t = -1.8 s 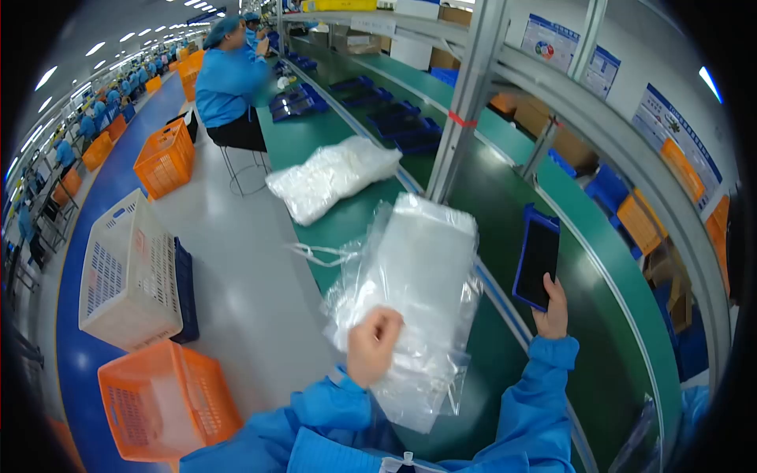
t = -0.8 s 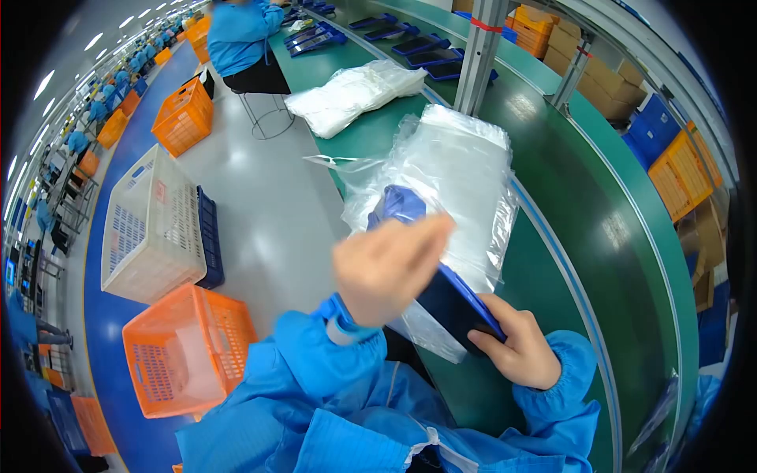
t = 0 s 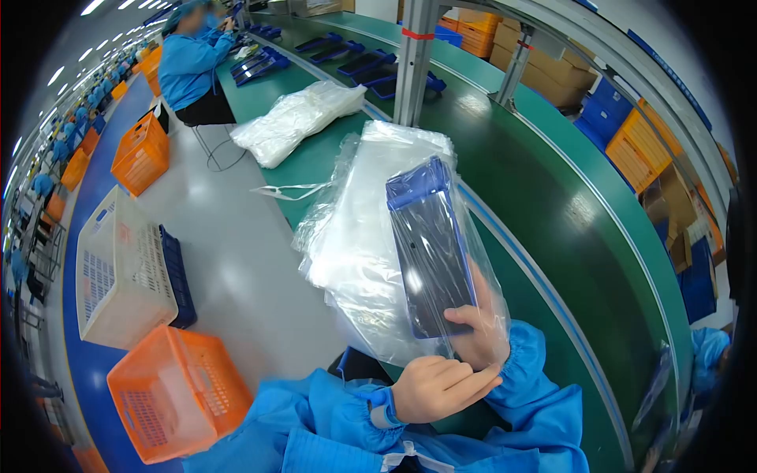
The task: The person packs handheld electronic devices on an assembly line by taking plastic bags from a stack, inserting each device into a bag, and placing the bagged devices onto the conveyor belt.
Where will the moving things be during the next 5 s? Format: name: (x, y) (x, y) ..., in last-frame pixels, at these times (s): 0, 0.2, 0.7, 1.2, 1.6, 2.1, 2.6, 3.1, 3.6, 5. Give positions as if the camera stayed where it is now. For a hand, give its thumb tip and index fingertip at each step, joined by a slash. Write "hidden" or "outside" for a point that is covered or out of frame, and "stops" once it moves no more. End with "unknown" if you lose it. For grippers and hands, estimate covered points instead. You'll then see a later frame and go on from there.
blue handheld device with black screen: (431, 248) (463, 228) (594, 226) (599, 251) (599, 256) (583, 259) (586, 268) (589, 270) (610, 297) (610, 297)
clear plastic bag: (440, 254) (474, 238) (591, 235) (597, 256) (596, 259) (579, 261) (584, 265) (589, 270) (610, 295) (610, 295)
left hand: (490, 379)/(498, 366) (477, 373)/(488, 356) (425, 337)/(425, 305) (424, 343)/(426, 319) (419, 342)/(420, 318) (407, 340)/(413, 318) (406, 339)/(412, 318) (407, 339)/(412, 317) (404, 331)/(405, 324) (404, 329)/(398, 328)
right hand: (443, 318)/(457, 256) (465, 297)/(476, 237) (579, 250)/(587, 230) (582, 255)/(597, 248) (570, 260)/(574, 241) (584, 261)/(596, 246) (584, 258)/(598, 257) (585, 268)/(587, 253) (516, 274)/(522, 269) (437, 335)/(426, 313)

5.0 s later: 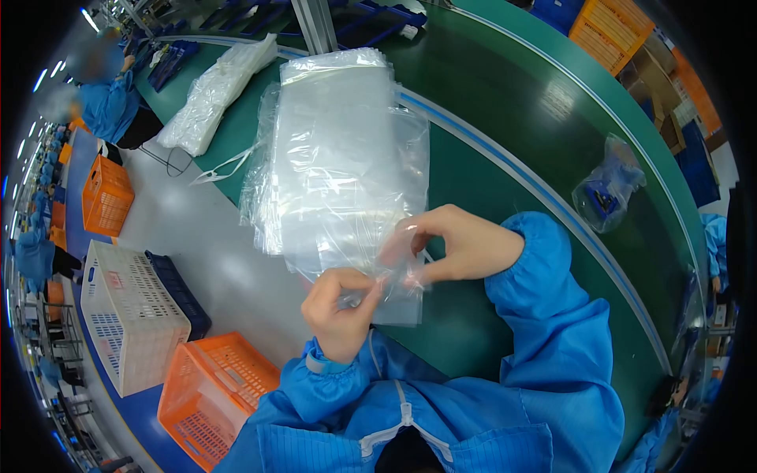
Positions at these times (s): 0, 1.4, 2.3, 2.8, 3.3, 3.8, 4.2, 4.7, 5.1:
blue handheld device with black screen: (393, 20) (393, 20) (405, 35) (465, 56) (418, 188) (398, 277) (397, 242) (380, 252) (390, 253)
clear plastic bag: (361, 207) (370, 177) (342, 168) (325, 173) (291, 201) (286, 200) (334, 177) (313, 182) (293, 178)
left hand: (374, 281)/(365, 284) (385, 244)/(369, 254) (362, 236)/(347, 245) (338, 227)/(330, 231) (317, 184)/(313, 197) (330, 185)/(322, 189) (402, 230)/(394, 216) (378, 222)/(374, 217) (324, 204)/(316, 199)
right hand: (410, 283)/(390, 259) (447, 129)/(442, 129) (408, 48)/(415, 49) (508, 68)/(492, 67) (571, 279)/(544, 221) (520, 298)/(505, 268) (496, 272)/(487, 237) (490, 253)/(458, 231) (494, 274)/(474, 231)

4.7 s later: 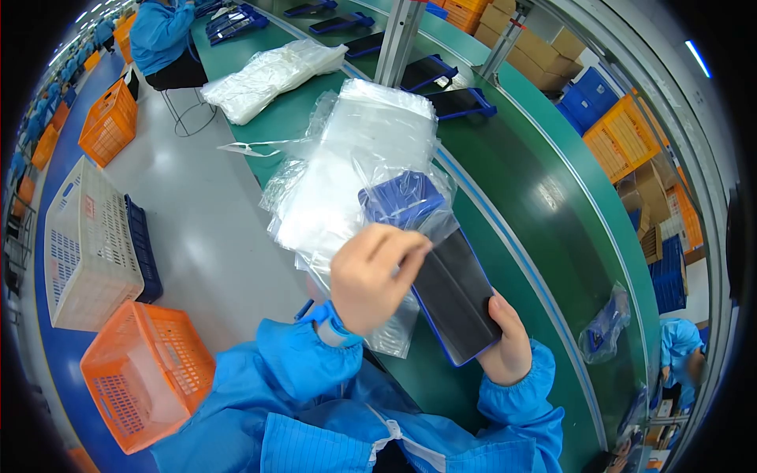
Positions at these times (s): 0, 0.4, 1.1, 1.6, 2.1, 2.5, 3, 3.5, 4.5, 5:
blue handheld device with black screen: (435, 270) (440, 274) (417, 251) (436, 249) (540, 211) (591, 244) (582, 243) (597, 291) stops
clear plastic bag: (405, 195) (391, 184) (416, 232) (442, 261) (536, 227) (591, 244) (581, 243) (597, 292) stops
clear plastic bag: hidden hidden hidden hidden hidden hidden (378, 238) (378, 238) (377, 217) (385, 222)
left hand: (418, 248)/(421, 242) (377, 217)/(377, 210) (462, 307)/(472, 296) (496, 381)/(507, 375) (457, 385)/(475, 378) (375, 303)/(383, 269) (378, 328)/(393, 299) (373, 342)/(384, 319) (356, 297)/(364, 288) (364, 285)/(364, 279)
right hand: (496, 299)/(467, 278) (494, 317)/(480, 281) (460, 324)/(458, 278) (464, 318)/(459, 301) (558, 247)/(561, 232) (579, 246)/(587, 234) (551, 263)/(566, 262) (442, 251)/(430, 258) (430, 209)/(431, 222) (419, 289)/(425, 304)

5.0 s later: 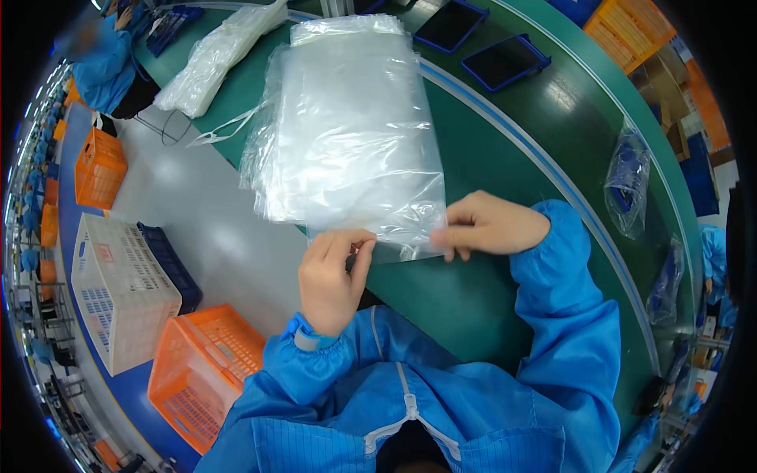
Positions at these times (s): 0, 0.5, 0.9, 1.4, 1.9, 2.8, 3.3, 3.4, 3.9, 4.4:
blue handheld device with black screen: (505, 63) (505, 63) (505, 63) (505, 63) (505, 63) (505, 63) (544, 95) (544, 97) (557, 103) (552, 71)
clear plastic bag: (373, 166) (385, 161) (381, 162) (377, 162) (385, 153) (386, 170) (383, 172) (382, 174) (358, 158) (341, 141)
left hand: (369, 246)/(366, 240) (373, 234)/(369, 230) (394, 251)/(393, 237) (379, 234)/(381, 230) (394, 235)/(392, 228) (338, 204)/(336, 191) (361, 206)/(363, 200) (356, 202)/(353, 192) (326, 187)/(317, 168) (321, 127)/(317, 135)
right hand: (431, 239)/(446, 252) (439, 261)/(450, 263) (435, 247)/(434, 224) (433, 222)/(440, 210) (417, 227)/(417, 224) (466, 178)/(465, 175) (530, 128)/(545, 128) (531, 128)/(545, 129) (571, 119)/(567, 112) (640, 115)/(626, 102)

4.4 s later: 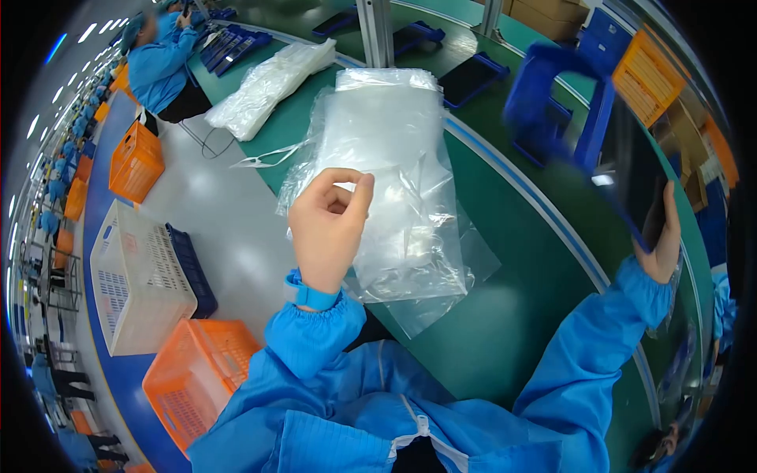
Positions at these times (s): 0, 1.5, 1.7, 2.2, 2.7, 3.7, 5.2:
blue handheld device with black screen: (591, 142) (445, 204) (454, 194) (419, 212) (422, 214) (637, 178) (623, 236)
clear plastic bag: (384, 195) (367, 136) (374, 124) (381, 172) (436, 219) (636, 192) (623, 238)
clear plastic bag: hidden hidden hidden hidden hidden (421, 207) (397, 214)
left hand: (367, 180)/(362, 186) (417, 192)/(409, 179) (395, 186)/(384, 166) (434, 194)/(435, 185) (530, 330)/(566, 314) (474, 304)/(492, 296) (432, 289)/(428, 267)
right hand: (670, 187)/(658, 173) (524, 241)/(516, 220) (546, 237)/(540, 214) (485, 262)/(476, 233) (484, 243)/(479, 225) (644, 195)/(651, 181) (445, 274)/(440, 276)

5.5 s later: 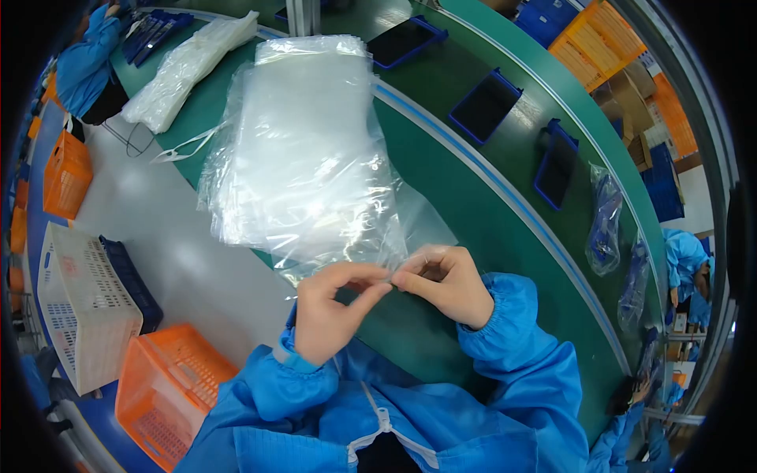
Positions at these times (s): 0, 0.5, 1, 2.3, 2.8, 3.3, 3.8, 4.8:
blue handheld device with black screen: (555, 164) (555, 164) (569, 171) (418, 291) (336, 282) (355, 258) (360, 257) (600, 213)
clear plastic bag: (331, 207) (336, 201) (345, 211) (345, 223) (349, 221) (385, 203) (404, 244) (601, 212)
left hand: (382, 288)/(380, 270) (330, 249)/(324, 245) (340, 249)/(335, 234) (378, 253)/(378, 242) (435, 277)/(441, 266) (439, 288)/(448, 279) (486, 364)/(508, 354) (351, 286)/(350, 270)
right hand: (396, 279)/(397, 278) (536, 186)/(545, 183) (571, 188)/(577, 186) (541, 283)/(519, 267) (493, 284)/(462, 265) (480, 287)/(456, 271) (481, 278)/(453, 274) (593, 219)/(600, 204)

